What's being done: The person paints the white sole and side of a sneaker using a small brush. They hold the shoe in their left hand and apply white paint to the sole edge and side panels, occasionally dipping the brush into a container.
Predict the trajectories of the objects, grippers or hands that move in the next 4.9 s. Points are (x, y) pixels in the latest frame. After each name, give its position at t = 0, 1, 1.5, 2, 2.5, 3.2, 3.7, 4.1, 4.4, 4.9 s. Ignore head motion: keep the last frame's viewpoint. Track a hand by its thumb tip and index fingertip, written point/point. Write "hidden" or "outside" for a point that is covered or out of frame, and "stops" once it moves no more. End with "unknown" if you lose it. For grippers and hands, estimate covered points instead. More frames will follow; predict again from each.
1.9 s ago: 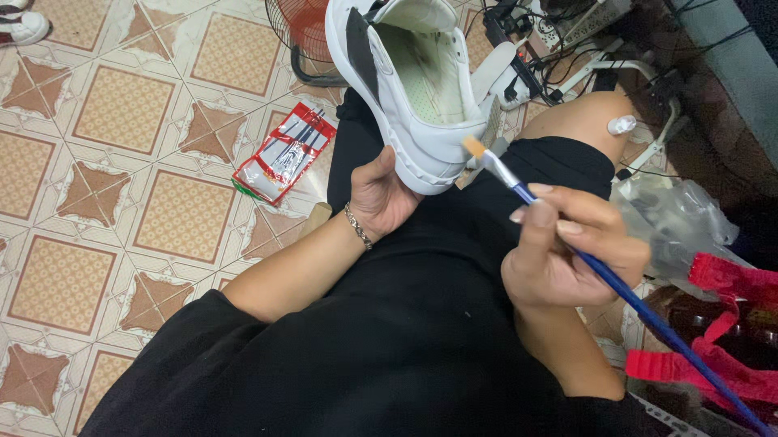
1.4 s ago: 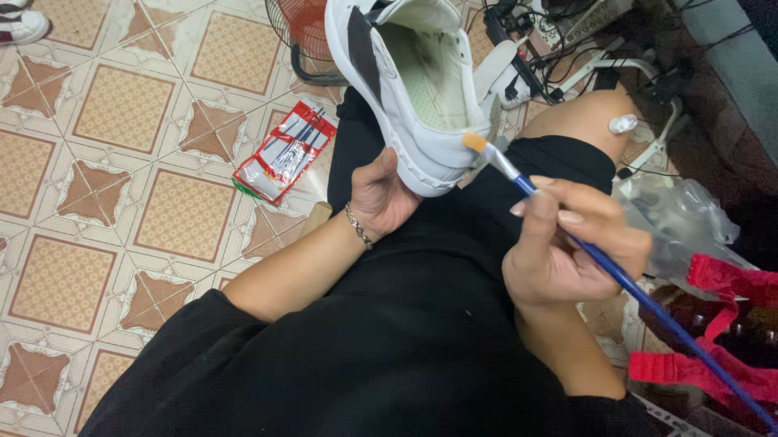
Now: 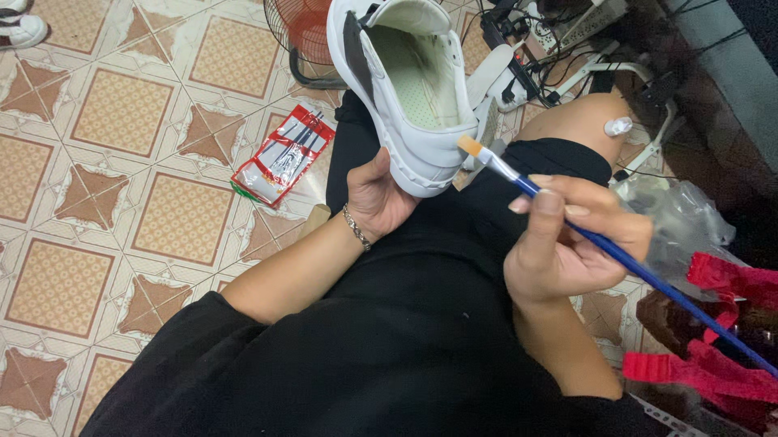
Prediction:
white sneaker with black band: (404, 85) (397, 83) (395, 85) (392, 80) (376, 92) (390, 109) stops
blue-handled paintbrush: (620, 255) (624, 252) (612, 262) (606, 269) outside (744, 158) (741, 159) (776, 178) (667, 215) (622, 221)
left hand: (386, 151)/(414, 123) (381, 148)/(409, 123) (382, 148)/(411, 120) (382, 143)/(408, 115) (415, 165)/(414, 122) (437, 180)/(422, 120) (439, 181)/(424, 122) (447, 178)/(430, 122) (447, 172)/(429, 119) (448, 169)/(430, 123)
right hand: (559, 188)/(586, 213) (557, 182)/(581, 208) (536, 189)/(565, 213) (528, 187)/(556, 218) outside (676, 127)/(689, 131) (676, 125)/(689, 130) (726, 126)/(743, 141) (608, 159)/(631, 181) (548, 162)/(575, 187)

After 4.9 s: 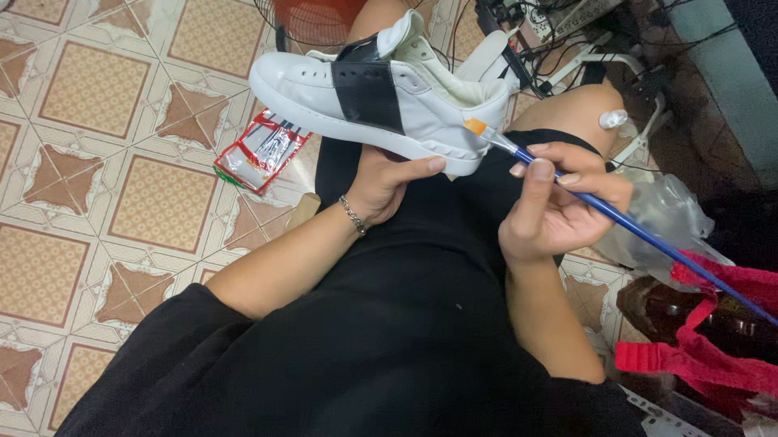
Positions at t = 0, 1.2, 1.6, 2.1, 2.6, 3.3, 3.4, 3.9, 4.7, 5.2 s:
blue-handled paintbrush: (620, 220) (610, 241) (619, 244) (615, 239) (632, 243) (632, 242) (642, 244) (640, 250) (649, 232) (655, 219)
left hand: (442, 160)/(424, 111) (446, 160)/(426, 115) (446, 161)/(426, 114) (444, 161)/(423, 113) (439, 157)/(419, 110) (433, 157)/(414, 110) (433, 157)/(413, 108) (430, 156)/(412, 111) (424, 158)/(405, 113) (423, 162)/(410, 112)
right hand: (548, 157)/(573, 183) (528, 158)/(552, 188) (535, 157)/(556, 189) (532, 156)/(555, 189) (548, 160)/(567, 192) (546, 160)/(565, 192) (559, 160)/(575, 191) (557, 164)/(576, 195) (568, 155)/(584, 185) (578, 148)/(593, 177)

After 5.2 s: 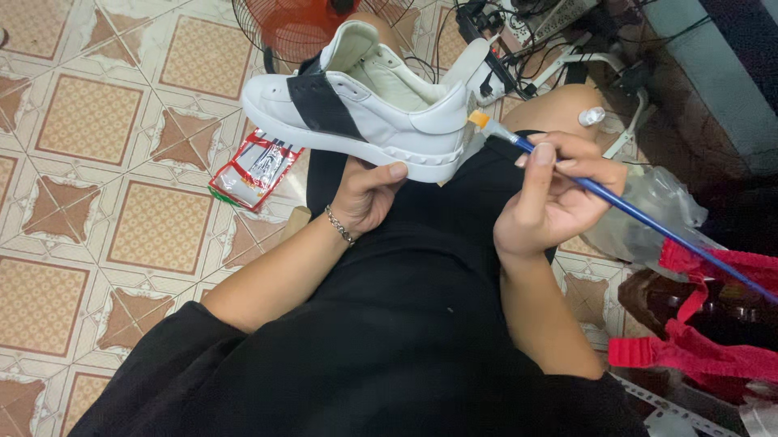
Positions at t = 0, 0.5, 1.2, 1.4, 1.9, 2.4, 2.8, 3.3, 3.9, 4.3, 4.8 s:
white sneaker with black band: (357, 108) (380, 111) (386, 118) (387, 117) (380, 109) (371, 104) (372, 107) (369, 109) stops
blue-handled paintbrush: (627, 208) (745, 164) (704, 148) (704, 147) (739, 173) (618, 238) (617, 228) (620, 239) (600, 260) (597, 273) (616, 255)
left hand: (408, 168)/(393, 121) (385, 174)/(404, 131) (374, 183)/(407, 142) (375, 180)/(408, 141) (389, 172)/(404, 131) (390, 160)/(396, 123) (395, 165)/(399, 125) (397, 166)/(396, 123) (403, 170)/(392, 126) (405, 170)/(392, 123) (407, 172)/(393, 120)
right hand: (549, 145)/(567, 171) (700, 122)/(700, 132) (648, 112)/(650, 126) (648, 112)/(648, 125) (699, 116)/(707, 134) (541, 176)/(572, 197) (538, 166)/(566, 186) (543, 170)/(569, 195) (506, 174)/(531, 206) (501, 179)/(527, 212) (528, 171)/(548, 204)

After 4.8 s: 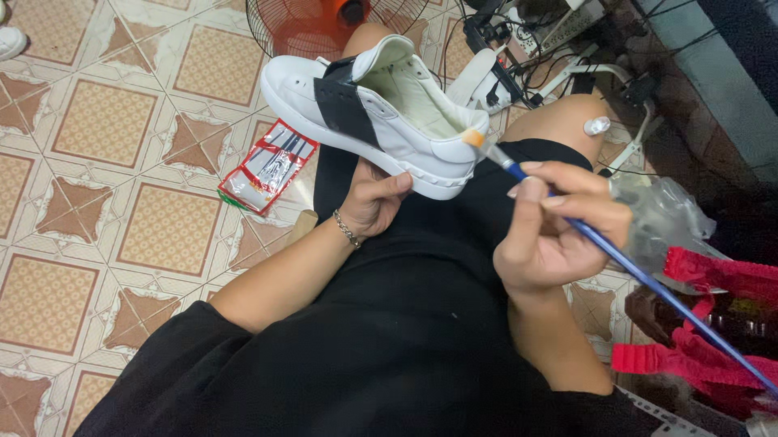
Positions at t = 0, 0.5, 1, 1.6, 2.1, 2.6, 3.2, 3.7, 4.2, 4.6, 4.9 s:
blue-handled paintbrush: (620, 259) (634, 221) (624, 226) (619, 213) (618, 205) (627, 212) (614, 235) (621, 227) (615, 216) (616, 216) (615, 225)
left hand: (413, 176)/(401, 125) (408, 178)/(406, 132) (404, 176)/(407, 132) (394, 173)/(407, 135) (389, 170)/(405, 137) (387, 173)/(404, 136) (386, 175)/(407, 137) (383, 176)/(405, 136) (383, 176)/(406, 137) (383, 177)/(406, 138) (389, 181)/(409, 140)
right hand: (533, 174)/(553, 207) (561, 163)/(589, 188) (546, 174)/(576, 194) (552, 171)/(577, 187) (549, 169)/(576, 184) (559, 169)/(583, 188) (535, 185)/(568, 204) (550, 183)/(580, 202) (547, 177)/(577, 197) (554, 176)/(580, 197) (549, 182)/(580, 201)

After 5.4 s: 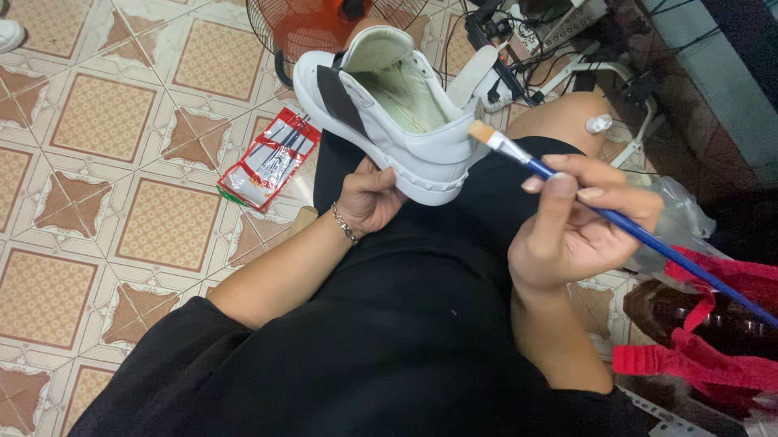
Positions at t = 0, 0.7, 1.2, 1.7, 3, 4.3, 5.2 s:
white sneaker with black band: (384, 117) (398, 107) (372, 96) (378, 106) (393, 107) (407, 104) (423, 107)
blue-handled paintbrush: (627, 225) (692, 166) (723, 191) (705, 168) (639, 182) (607, 188) (598, 181)
left hand: (395, 175)/(410, 136) (351, 150)/(426, 126) (368, 155)/(398, 123) (430, 165)/(413, 124) (445, 170)/(407, 121) (453, 177)/(414, 125) (456, 186)/(421, 130)
right hand: (564, 171)/(594, 195) (682, 136)/(724, 136) (686, 145)/(690, 148) (651, 126)/(659, 133) (606, 141)/(613, 153) (522, 145)/(548, 162) (502, 150)/(528, 171)

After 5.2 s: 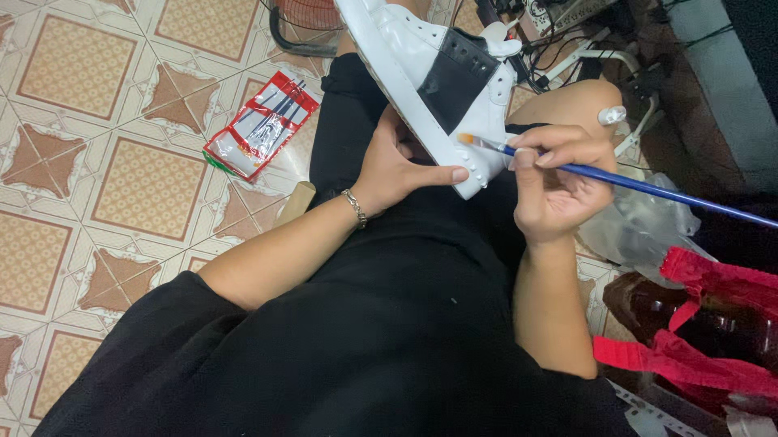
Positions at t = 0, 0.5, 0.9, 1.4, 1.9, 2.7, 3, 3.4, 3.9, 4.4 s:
blue-handled paintbrush: (620, 181) (619, 185) (617, 187) (618, 186) (624, 181) (626, 179) (638, 194) (636, 196) (640, 207) (641, 197)
right hand: (521, 140)/(545, 164) (516, 144)/(538, 170) (508, 146)/(528, 173) (506, 147)/(527, 171) (527, 140)/(545, 165) (541, 144)/(565, 159) (559, 135)/(581, 156) (556, 133)/(573, 158) (562, 138)/(583, 161) (566, 132)/(587, 157)

